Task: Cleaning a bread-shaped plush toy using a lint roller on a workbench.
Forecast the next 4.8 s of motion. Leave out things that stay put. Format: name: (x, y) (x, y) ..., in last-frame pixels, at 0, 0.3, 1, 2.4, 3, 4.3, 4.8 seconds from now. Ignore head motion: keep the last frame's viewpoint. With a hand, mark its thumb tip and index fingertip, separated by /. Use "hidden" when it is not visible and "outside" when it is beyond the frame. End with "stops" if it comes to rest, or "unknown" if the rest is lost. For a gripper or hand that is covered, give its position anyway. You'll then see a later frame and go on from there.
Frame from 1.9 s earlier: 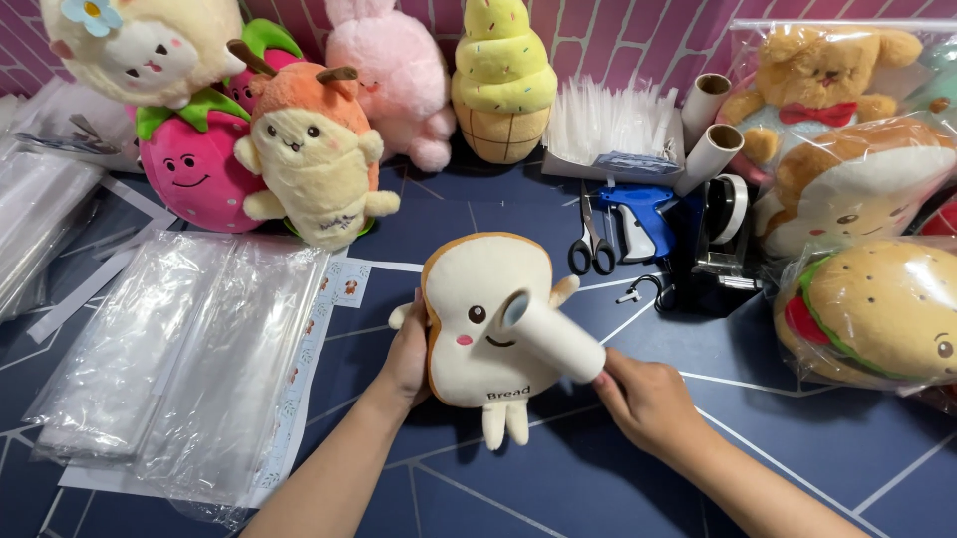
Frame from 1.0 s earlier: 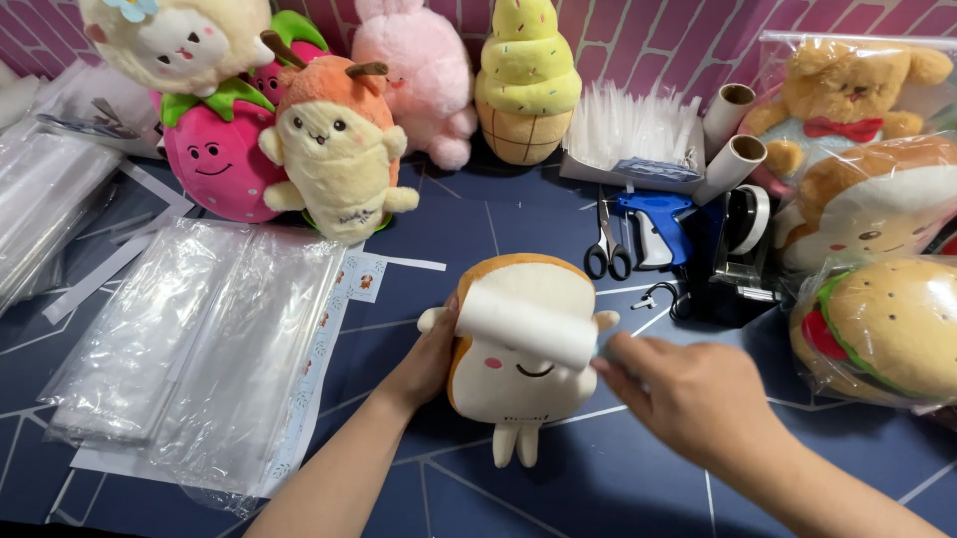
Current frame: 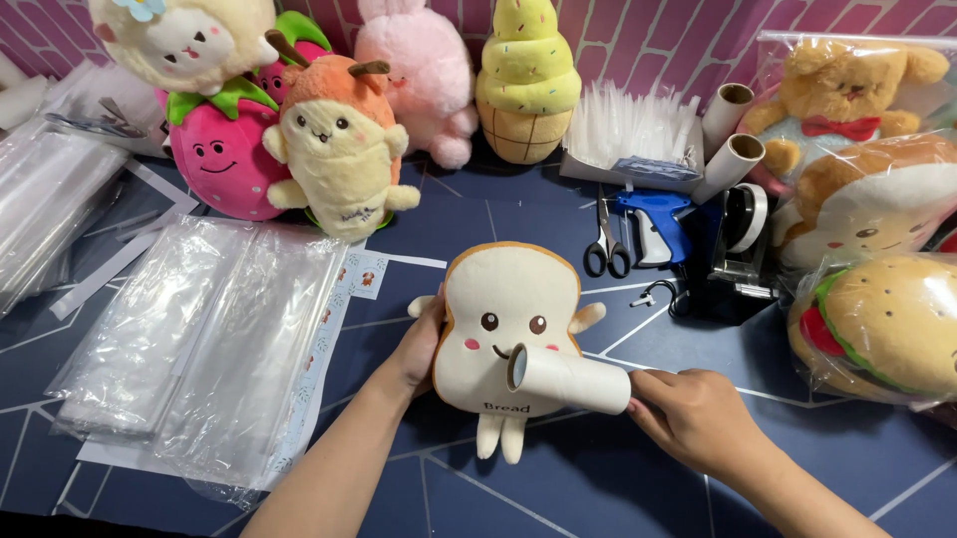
bread-shaped plush toy: (507, 329) (508, 327) (487, 310) (503, 320) (508, 335) (490, 284) (506, 295)
lint roller with light blue handle: (571, 380) (538, 449) (553, 400) (549, 376) (566, 324) (596, 249) (571, 280)
left hand: (446, 282)/(499, 300) (443, 281)/(494, 299) (430, 275)/(483, 287) (435, 284)/(487, 291) (440, 293)/(492, 290) (476, 349)/(427, 255) (501, 348)/(475, 264)
right hand: (628, 402)/(642, 401) (593, 449)/(616, 446) (604, 406)/(618, 405) (602, 398)/(602, 383) (621, 371)/(620, 354) (638, 317)/(635, 314) (625, 332)/(637, 348)

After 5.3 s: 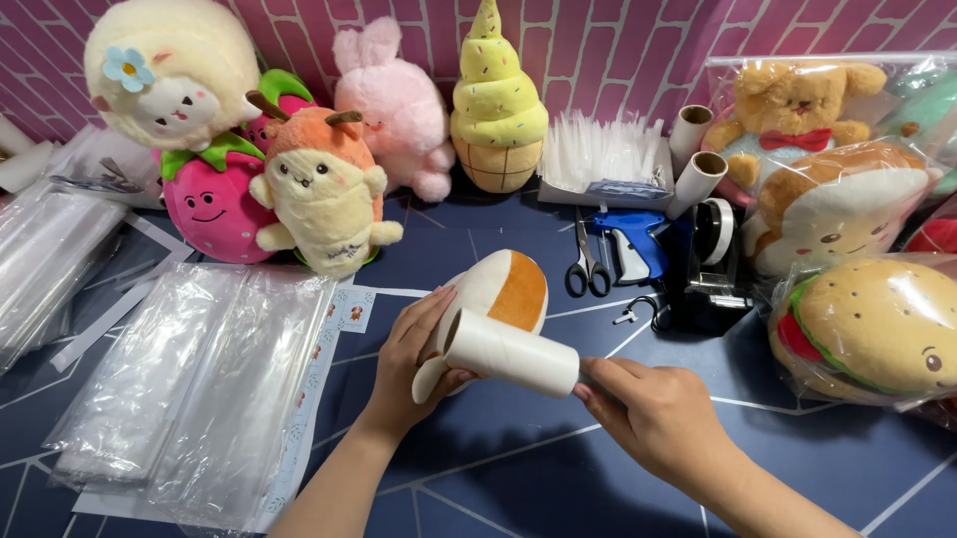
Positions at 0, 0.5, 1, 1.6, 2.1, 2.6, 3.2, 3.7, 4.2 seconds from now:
bread-shaped plush toy: (490, 303) (509, 338) (498, 320) (498, 329) (495, 310) (499, 303) (493, 303) stops
lint roller with light blue handle: (514, 354) (572, 265) (483, 405) (565, 287) (575, 293) (546, 369) (552, 329) (540, 336) (509, 356)
left hand: (476, 374)/(450, 297) (495, 403)/(475, 316) (479, 380)/(455, 301) (453, 353)/(471, 300) (444, 340)/(460, 290) (448, 334)/(455, 285) (447, 329)/(455, 279) (477, 389)/(451, 285) (498, 386)/(440, 277)
right hand: (584, 389)/(591, 379) (615, 306)/(620, 307) (555, 421)/(556, 425) (609, 336)/(626, 365) (624, 342)/(621, 346) (593, 392)/(597, 391) (596, 363)/(594, 368) (587, 368)/(592, 374) (564, 376)/(576, 382)

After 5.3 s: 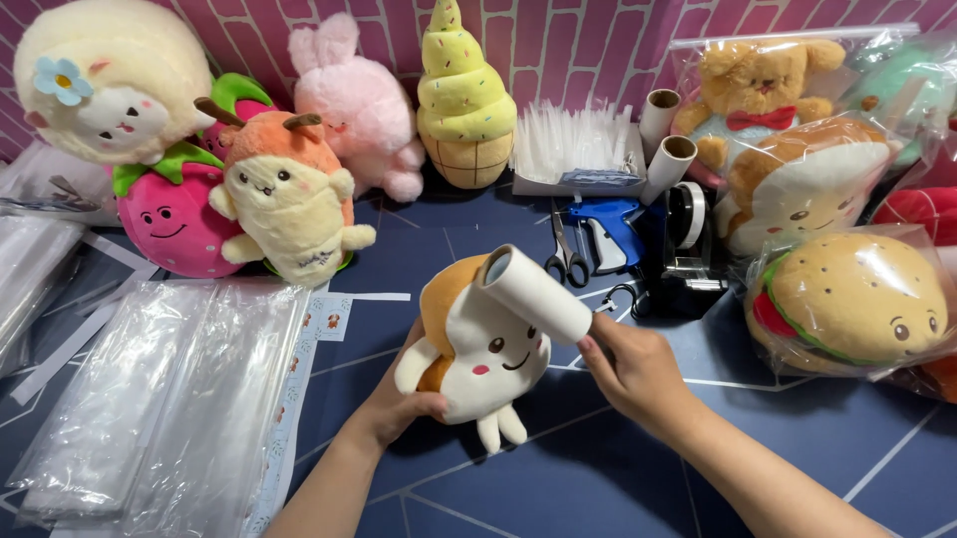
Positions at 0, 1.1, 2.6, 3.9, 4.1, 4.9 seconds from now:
bread-shaped plush toy: (481, 341) (474, 328) (439, 306) (445, 306) (439, 306) (439, 297)
lint roller with light blue handle: (538, 294) (475, 432) (533, 312) (533, 312) (531, 316) (532, 323)
left hand: (449, 403)/(457, 304) (406, 324)/(436, 323) (379, 300)/(425, 292) (355, 269)/(426, 302) (379, 301)/(435, 295) (372, 311)/(428, 305)
right hand: (585, 342)/(598, 350) (538, 430)/(548, 419) (575, 347)/(590, 356) (572, 345)/(566, 350) (572, 353)/(554, 338) (572, 365)/(585, 368)

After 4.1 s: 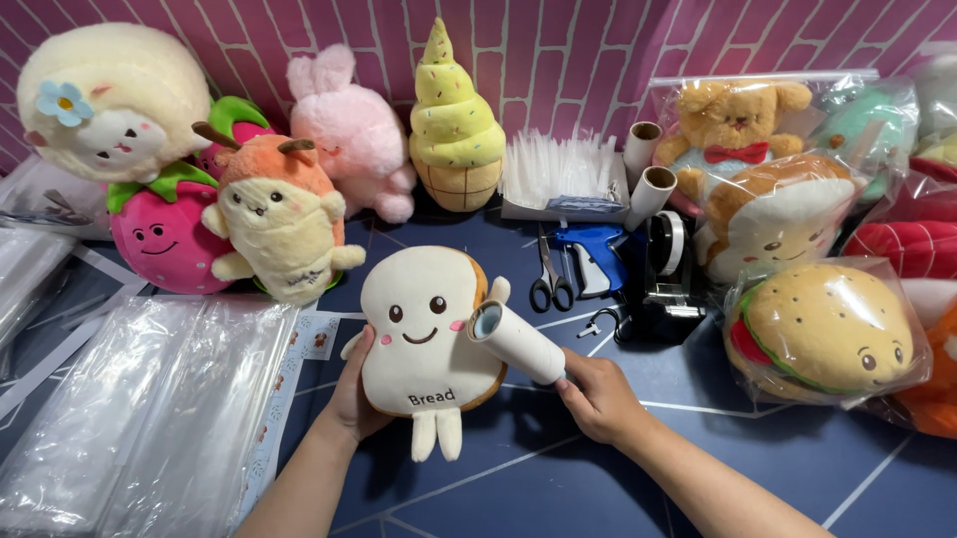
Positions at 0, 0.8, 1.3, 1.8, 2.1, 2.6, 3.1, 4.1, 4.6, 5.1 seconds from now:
bread-shaped plush toy: (429, 330) (430, 322) (422, 321) (453, 334) (450, 347) (436, 331) (464, 329) (487, 371) (456, 352) (469, 366)
lint roller with light blue handle: (519, 342) (520, 349) (535, 340) (526, 414) (535, 386) (560, 375) (548, 315) (592, 276) (504, 368) (488, 385)
left hand: (369, 325)/(425, 319) (362, 335)/(418, 328) (376, 315)/(426, 303) (359, 315)/(399, 302) (362, 310)/(410, 292) (366, 338)/(413, 307) (404, 358)/(426, 320) (449, 378)/(442, 331) (398, 345)/(413, 335) (407, 341)/(425, 313)
right hand: (558, 380)/(541, 365) (558, 392)/(572, 395) (570, 390)/(566, 378) (564, 433)/(554, 422) (565, 423)/(562, 423) (578, 410)/(573, 402) (575, 370)/(569, 376) (613, 330)/(592, 335) (561, 402)/(549, 382) (555, 410)/(546, 391)

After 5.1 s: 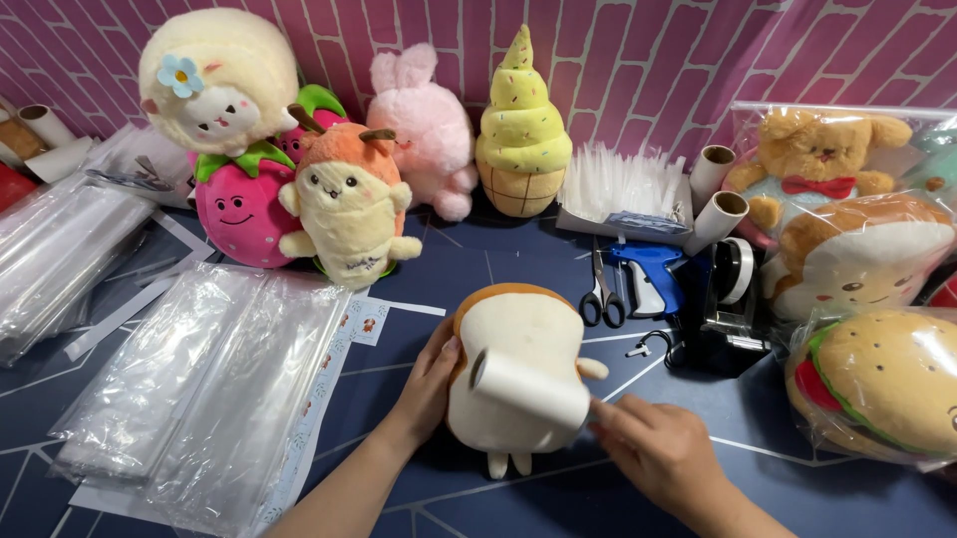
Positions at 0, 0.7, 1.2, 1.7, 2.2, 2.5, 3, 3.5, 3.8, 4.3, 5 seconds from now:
bread-shaped plush toy: (516, 368) (521, 367) (522, 367) (521, 366) (527, 369) (525, 379) (519, 368) (514, 369) (506, 356) (509, 384) (494, 349)
lint roller with light blue handle: (532, 390) (542, 366) (536, 350) (516, 344) (547, 380) (582, 349) (586, 308) (572, 334) (525, 392) (586, 328) (595, 343)
left hand: (458, 335)/(476, 310) (457, 334)/(481, 309) (453, 343)/(475, 315) (460, 347)/(470, 312) (470, 348)/(473, 309) (470, 356)/(483, 321) (461, 343)/(491, 343) (452, 338)/(488, 341) (446, 328)/(485, 333) (450, 343)/(477, 357) (424, 327)/(456, 325)
right hand: (600, 425)/(593, 404) (612, 414)/(603, 385) (602, 404)/(598, 377) (584, 398)/(581, 368) (611, 424)/(609, 401) (630, 412)/(627, 385) (638, 377)/(644, 376) (624, 397)/(645, 409) (594, 423)/(619, 429) (637, 394)/(656, 402) (636, 392)/(648, 397)

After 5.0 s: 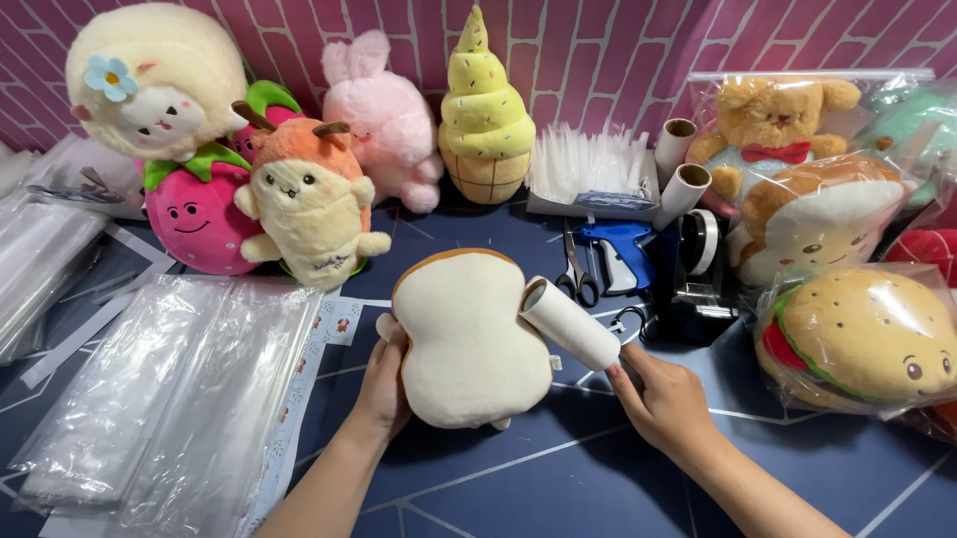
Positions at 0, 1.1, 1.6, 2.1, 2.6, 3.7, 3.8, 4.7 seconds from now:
bread-shaped plush toy: (471, 339) (484, 344) (497, 362) (501, 356) stops
lint roller with light blue handle: (571, 324) (514, 388) (561, 323) (547, 289) (510, 318) (494, 430) (517, 370) (520, 393)
left hand: (397, 323)/(431, 318) (419, 325)/(435, 313) (436, 330)/(456, 328) (437, 332)/(458, 318) (440, 330)/(467, 321) (442, 326)/(459, 317) (442, 327)/(462, 314) (439, 325)/(454, 318)
right hand: (614, 369)/(626, 374) (568, 420)/(591, 422) (604, 374)/(621, 379) (596, 337)/(622, 342) (570, 358)/(599, 353) (564, 446)/(587, 441) (580, 405)/(600, 399) (578, 427)/(601, 428)

